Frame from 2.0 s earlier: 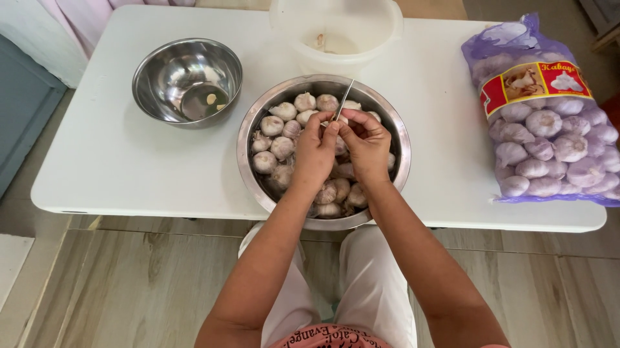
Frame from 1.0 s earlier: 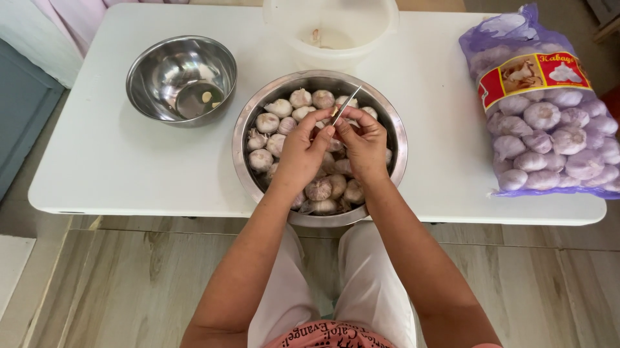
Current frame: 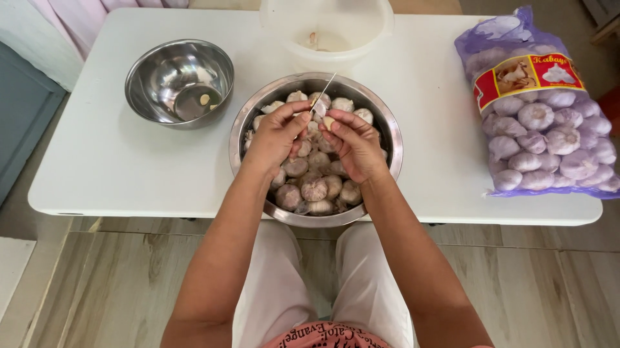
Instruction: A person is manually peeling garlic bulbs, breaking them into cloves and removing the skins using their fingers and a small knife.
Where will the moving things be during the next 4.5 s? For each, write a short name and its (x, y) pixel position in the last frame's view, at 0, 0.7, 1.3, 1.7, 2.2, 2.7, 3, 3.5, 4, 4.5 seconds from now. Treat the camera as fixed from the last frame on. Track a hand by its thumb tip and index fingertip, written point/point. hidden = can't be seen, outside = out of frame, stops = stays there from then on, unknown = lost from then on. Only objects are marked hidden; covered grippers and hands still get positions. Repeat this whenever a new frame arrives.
small paring knife: (309, 112) (311, 26) (331, 35) (325, 125) (320, 129) stops
garlic clove: (328, 122) (336, 115) (343, 110) (335, 114) (329, 118) (325, 122) (326, 123) (333, 120) stops
left hand: (308, 114)/(310, 105) (309, 32)/(314, 22) (330, 35)/(334, 43) (323, 127)/(326, 106) (323, 132)/(328, 111) (313, 130)/(320, 115) (313, 130)/(317, 116) (318, 135)/(316, 108) (323, 137)/(328, 111) (319, 133)/(326, 112)
right hand: (332, 122)/(332, 112) (336, 121)/(340, 109) (341, 118)/(346, 101) (335, 117)/(340, 107) (327, 125)/(334, 115) (330, 121)/(332, 112) (333, 119)/(331, 112) (340, 118)/(339, 110) (341, 119)/(343, 117) (340, 120)/(338, 114)

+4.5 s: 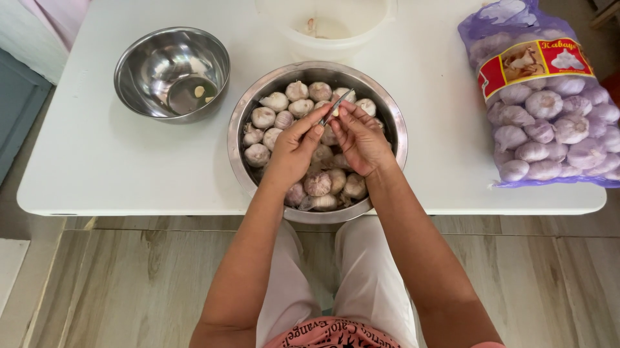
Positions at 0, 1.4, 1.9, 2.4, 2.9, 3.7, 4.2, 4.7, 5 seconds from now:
small paring knife: (322, 123) (309, 115) (321, 32) (320, 14) (313, 109) (286, 116) (295, 128) stops
garlic clove: (337, 109) (340, 109) (350, 103) (366, 94) (326, 113) (164, 97) stops
left hand: (324, 125)/(331, 103) (307, 120)/(311, 97) (322, 44)/(320, 15) (308, 19)/(331, 18) (324, 119)/(318, 114) (290, 123)/(287, 107) (307, 129)/(307, 116) (312, 134)/(310, 121) (305, 134)/(304, 126)
right hand: (343, 111)/(341, 105) (345, 106)/(337, 97) (352, 103)/(345, 95) (360, 99)/(355, 92) (329, 120)/(340, 94) (305, 159)/(306, 139) (326, 121)/(323, 106) (315, 123)/(313, 110) (308, 127)/(305, 117)

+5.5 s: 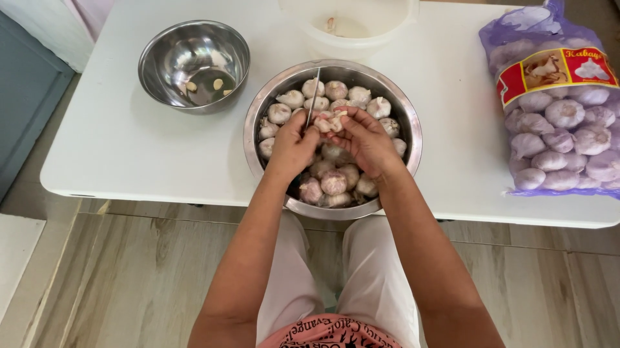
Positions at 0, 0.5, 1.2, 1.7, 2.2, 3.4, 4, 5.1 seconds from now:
small paring knife: (309, 118) (314, 125) (307, 119) (300, 119) (318, 124) (318, 121) (336, 126) (340, 123)
partial garlic bulb: (329, 122) (333, 124) (343, 115) hidden hidden hidden hidden hidden
garlic clove: hidden hidden (320, 123) (317, 121) (327, 126) (342, 116) (344, 116) (346, 111)
left hand: (316, 128)/(323, 121) (326, 139)/(326, 127) (318, 128)/(320, 121) (318, 127)/(313, 117) (332, 138)/(330, 128) (314, 114)/(322, 104) (346, 126)/(349, 103) (347, 127)/(348, 106)
right hand: (343, 116)/(336, 109) (344, 115)/(338, 114) (353, 112)/(346, 109) (333, 120)/(332, 105) (328, 129)/(332, 122) (345, 112)/(343, 106) (348, 112)/(351, 103) (349, 111)/(351, 102)

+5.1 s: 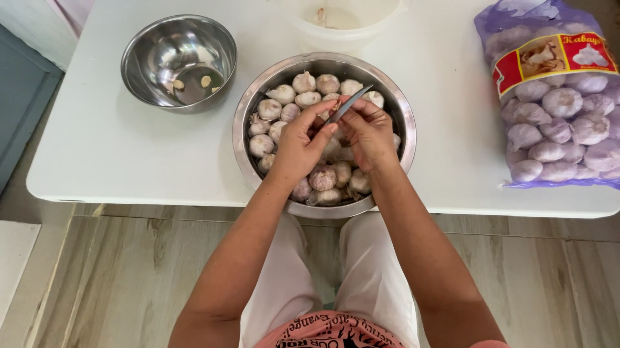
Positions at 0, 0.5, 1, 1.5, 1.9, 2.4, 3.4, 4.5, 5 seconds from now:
small paring knife: (330, 120) (330, 120) (325, 117) (327, 121) (327, 120) (309, 111) (320, 118) (321, 118) (327, 123)
left hand: (337, 124)/(337, 101) (334, 125)/(335, 106) (324, 120)/(327, 108) (325, 125)/(328, 112) (325, 124)/(327, 111) (310, 115)/(310, 102) (320, 120)/(323, 109) (322, 121)/(322, 105) (327, 128)/(330, 110)
right hand: (339, 106)/(342, 97) (340, 108)/(342, 99) (342, 105)/(343, 97) (329, 112)/(335, 103) (335, 112)/(342, 103) (337, 142)/(329, 142) (323, 119)/(332, 106) (338, 114)/(337, 98) (341, 108)/(342, 93)

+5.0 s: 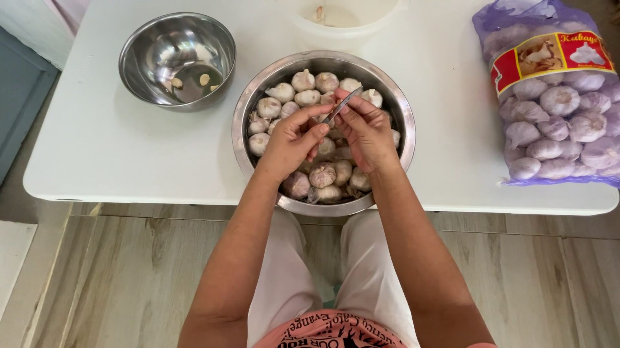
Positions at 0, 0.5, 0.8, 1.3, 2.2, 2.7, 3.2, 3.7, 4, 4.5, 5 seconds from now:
small paring knife: (326, 120) (328, 122) (329, 122) (324, 118) (325, 120) (310, 88) (323, 14) (338, 94) (246, 61) (283, 130) (312, 129)
garlic clove: (339, 104) (340, 104) (341, 105) (338, 107) (341, 107) (341, 111) (365, 98) (355, 100) (254, 72) (221, 76) (187, 79)
left hand: (327, 125)/(330, 107) (329, 127)/(332, 105) (329, 125)/(334, 105) (322, 121)/(328, 106) (323, 122)/(330, 107) (318, 65)/(323, 41) (315, 11)/outside (357, 112)/(345, 97) (255, 76)/(250, 70) (288, 102)/(290, 90) (315, 120)/(315, 99)
right hand: (341, 105)/(341, 91) (343, 106)/(342, 88) (340, 107)/(343, 89) (344, 107)/(343, 93) (347, 106)/(346, 91) (340, 110)/(339, 96) (364, 100)/(368, 87) (354, 97)/(356, 88) (317, 130)/(317, 120) (315, 146)/(317, 137) (337, 110)/(334, 100)

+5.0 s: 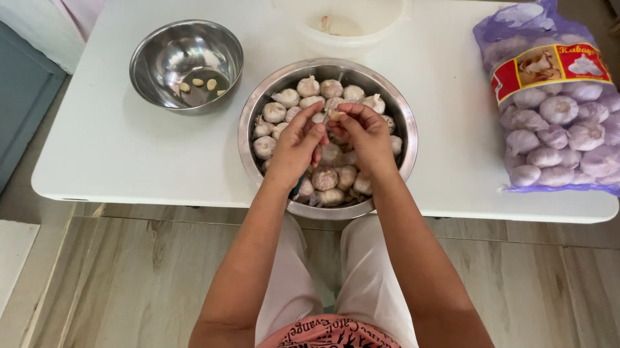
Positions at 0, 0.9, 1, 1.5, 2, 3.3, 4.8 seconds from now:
small paring knife: (318, 133) (331, 129) (331, 128) stops
left hand: (321, 125)/(321, 105) (333, 131)/(337, 108) (334, 132)/(337, 110) (331, 127)/(332, 112) (326, 124)/(328, 104) (326, 127)/(329, 115) (327, 126)/(328, 118)

